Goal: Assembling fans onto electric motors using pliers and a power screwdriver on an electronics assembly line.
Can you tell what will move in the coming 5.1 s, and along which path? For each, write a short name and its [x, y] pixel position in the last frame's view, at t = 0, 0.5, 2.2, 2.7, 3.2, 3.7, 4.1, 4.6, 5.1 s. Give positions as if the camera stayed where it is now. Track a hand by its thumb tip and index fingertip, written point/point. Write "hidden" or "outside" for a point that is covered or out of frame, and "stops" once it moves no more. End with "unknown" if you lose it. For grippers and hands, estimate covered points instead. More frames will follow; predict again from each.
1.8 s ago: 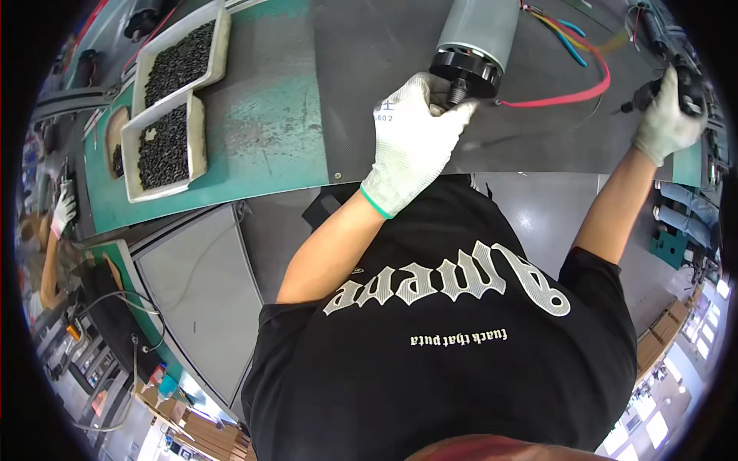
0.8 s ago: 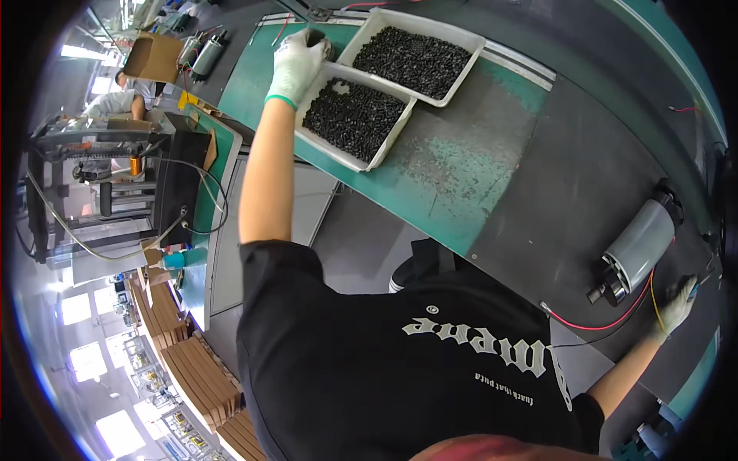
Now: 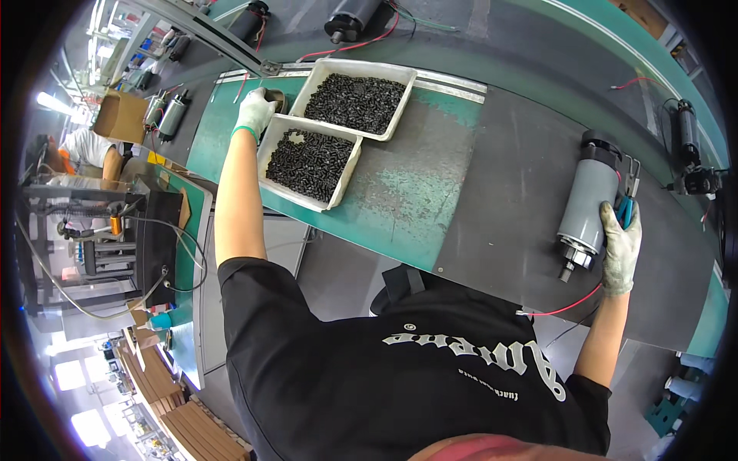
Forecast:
grey cylindrical motor with fan and wires: [589, 202] [589, 202] [589, 202] [589, 202] [589, 202] [586, 206] [626, 228] [619, 261] [599, 273]
blue-handled pliers: [628, 202] [628, 209] [636, 236] [641, 248] [638, 240] [633, 187] [670, 323] [672, 285] [684, 258]
small black retaining ring: hidden hidden [594, 182] [628, 210] [619, 198] [628, 221] [634, 238] [640, 257] [626, 280]
left hand: [275, 102]/[267, 97] [250, 89]/[253, 88] [567, 181]/[571, 158] [616, 208]/[618, 188] [618, 205]/[616, 186] [616, 156]/[579, 132] [638, 253]/[639, 170] [610, 313]/[656, 241] [590, 337]/[647, 272]
right hand: [608, 205]/[613, 196] [611, 206]/[613, 205] [622, 247]/[652, 212] [636, 258]/[661, 225] [638, 256]/[657, 220] [633, 193]/[624, 178] [657, 341]/[663, 289] [682, 318]/[684, 263] [675, 265]/[691, 227]

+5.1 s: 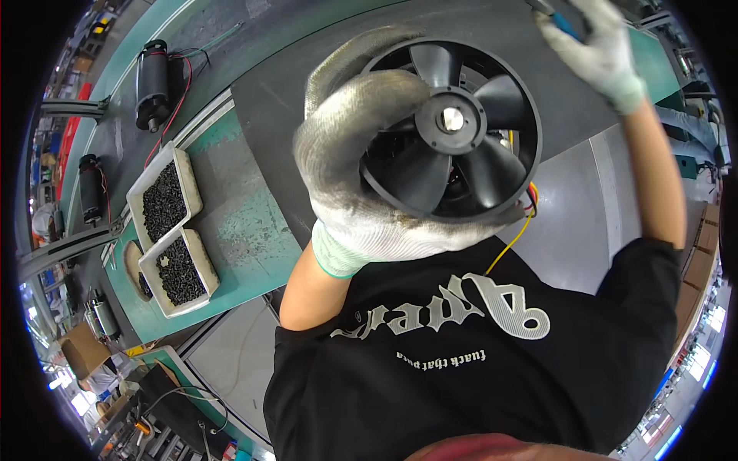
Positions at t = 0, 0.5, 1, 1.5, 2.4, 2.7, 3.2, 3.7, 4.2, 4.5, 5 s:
grey cylindrical motor with fan and wires: [452, 129] [439, 70] outside outside outside outside outside outside outside outside hidden
grey cylindrical motor with fan and wires: [152, 84] [152, 84] [152, 84] [128, 100] [191, 92] [275, 89] [292, 95] stops
blue-handled pliers: [553, 16] [504, 41] stops
pneumatic power screwdriver: outside outside outside outside outside outside outside outside [440, 42] [311, 162] [256, 223]
left hand: [496, 214]/[439, 82] [454, 144]/[338, 17] [287, 231]/[268, 223] [289, 232]/[275, 228] [276, 235]/[266, 235] [264, 240]/[247, 227] [153, 196]/[144, 188] [152, 198]/[144, 194] [144, 198]/[139, 197] [136, 194]/[131, 190] [170, 239]/[166, 203]
right hand: [547, 31]/outside [406, 124]/[422, 59] outside [149, 115]/[161, 106] [258, 73]/[281, 48] [345, 154]/[366, 150] [597, 39]/[582, 23] outside [579, 21]/outside [549, 62]/outside [479, 62]/outside

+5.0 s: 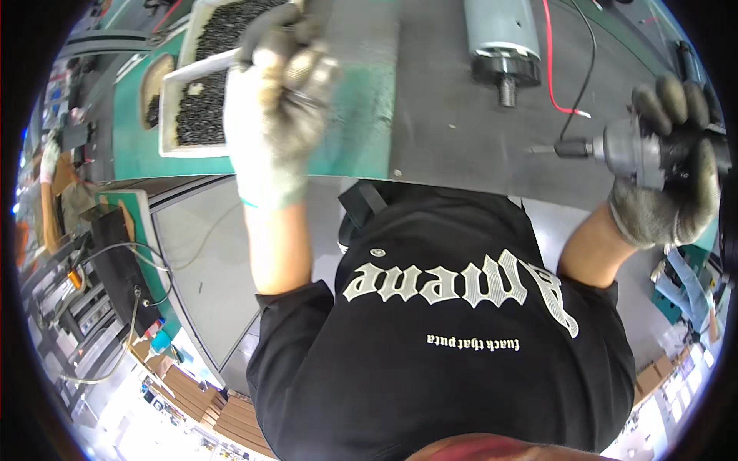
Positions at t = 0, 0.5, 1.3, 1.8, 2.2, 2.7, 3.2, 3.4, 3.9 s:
grey cylindrical motor with fan and wires: [503, 35] [503, 35] [501, 51] [530, 60] [557, 74] [563, 76] [565, 79] [564, 79] [563, 63]
pneumatic power screwdriver: [646, 152] [667, 186] [624, 100] [623, 83] [643, 107] [632, 94] [596, 89] [590, 89] [674, 126]
left hand: [259, 50]/[279, 9] [484, 96]/[525, 90] [495, 90]/[509, 99] [525, 110]/[531, 107] [546, 117]/[551, 111] [555, 127]/[550, 115] [570, 132]/[558, 121] [569, 133]/[557, 122] [562, 120]/[562, 114]

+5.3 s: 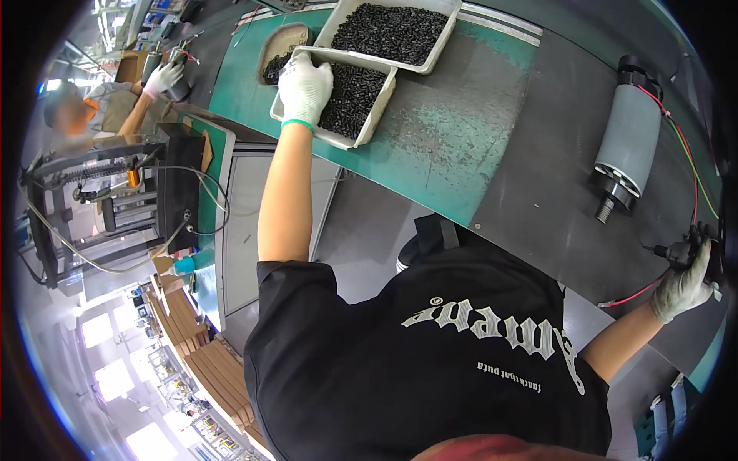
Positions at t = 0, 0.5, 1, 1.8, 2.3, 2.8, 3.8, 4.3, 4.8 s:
grey cylindrical motor with fan and wires: [628, 136] [628, 136] [628, 136] [628, 136] [616, 170] [615, 177] [607, 157] [647, 161] [647, 161]
pneumatic power screwdriver: [690, 254] [688, 309] [681, 305] [670, 300] [684, 259] [671, 244] hidden hidden hidden
left hand: [323, 64]/[308, 62] [547, 209]/[559, 167] [621, 249]/[638, 250] [598, 261]/[601, 262] [593, 215]/[602, 214] [602, 216]/[607, 219] [594, 210]/[587, 200] [413, 93]/[402, 82] [284, 50]/[280, 45]

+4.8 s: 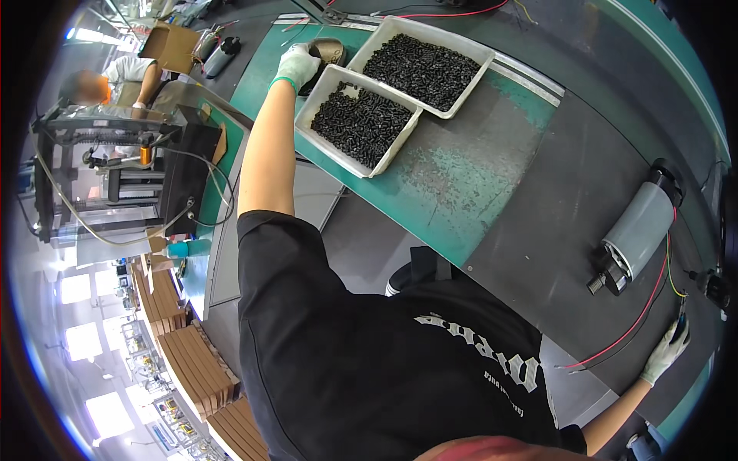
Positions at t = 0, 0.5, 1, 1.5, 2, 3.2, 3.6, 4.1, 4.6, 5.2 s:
grey cylindrical motor with fan and wires: [640, 227] [640, 227] [640, 227] [640, 227] [640, 227] [671, 297] [639, 311] [622, 302] [640, 281] [705, 147]
blue-handled pliers: [680, 320] [680, 323] [682, 329] [665, 359] [640, 372] hidden [680, 372] [680, 351] [670, 290] [670, 290]
small black retaining ring: hidden hidden hidden [622, 261] [617, 284] hidden [650, 316] [649, 322] hidden hidden
left hand: [316, 58]/[312, 52] [316, 53]/[306, 48] [298, 51]/[307, 48] [645, 245]/[617, 240] [629, 266]/[627, 253] [656, 332]/[705, 223] [608, 371]/[682, 323] [601, 368]/[662, 313] [634, 369]/[709, 252] [498, 231]/[503, 192]
right hand: [676, 324]/[688, 319] [677, 322]/[688, 317] [679, 325]/[689, 322] [660, 324]/[696, 281] [643, 347]/[682, 291] [680, 383]/[703, 335] [674, 388]/[699, 326] [684, 342]/[706, 304] [620, 308]/[624, 260] unknown

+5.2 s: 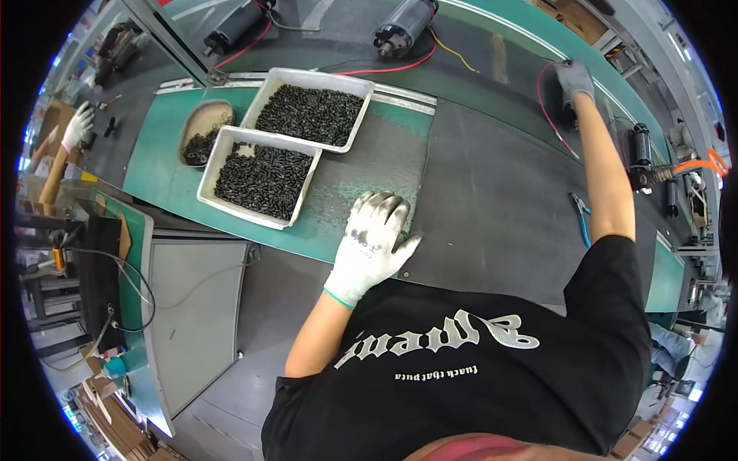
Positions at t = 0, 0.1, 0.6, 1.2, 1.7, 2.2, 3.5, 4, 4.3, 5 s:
grey cylindrical motor with fan and wires: [406, 25] [406, 25] [395, 22] [438, 52] [496, 108] [489, 128] [492, 158] [492, 158] [492, 158] [492, 180]
pneumatic power screwdriver: [648, 175] [648, 175] [648, 175] [648, 175] [648, 175] [648, 175] [652, 199] [618, 238] [592, 253] [581, 231]
left hand: [413, 240]/[406, 205] [407, 242]/[398, 212] [406, 236]/[399, 209] [399, 228]/[392, 209] [499, 180]/[486, 136] [477, 297]/[484, 271] [276, 99]/[273, 91] [492, 215]/[513, 216] [506, 231]/[513, 235] [490, 214]/[496, 211]
right hand: [556, 60]/[563, 55] [487, 36]/[486, 28] [367, 42]/[367, 47] [467, 64]/[474, 82] [526, 141]/[513, 146] [493, 193]/[490, 197] [637, 200]/[641, 175] [639, 286]/[650, 262] [638, 272]/[644, 244] [617, 217]/[619, 192]

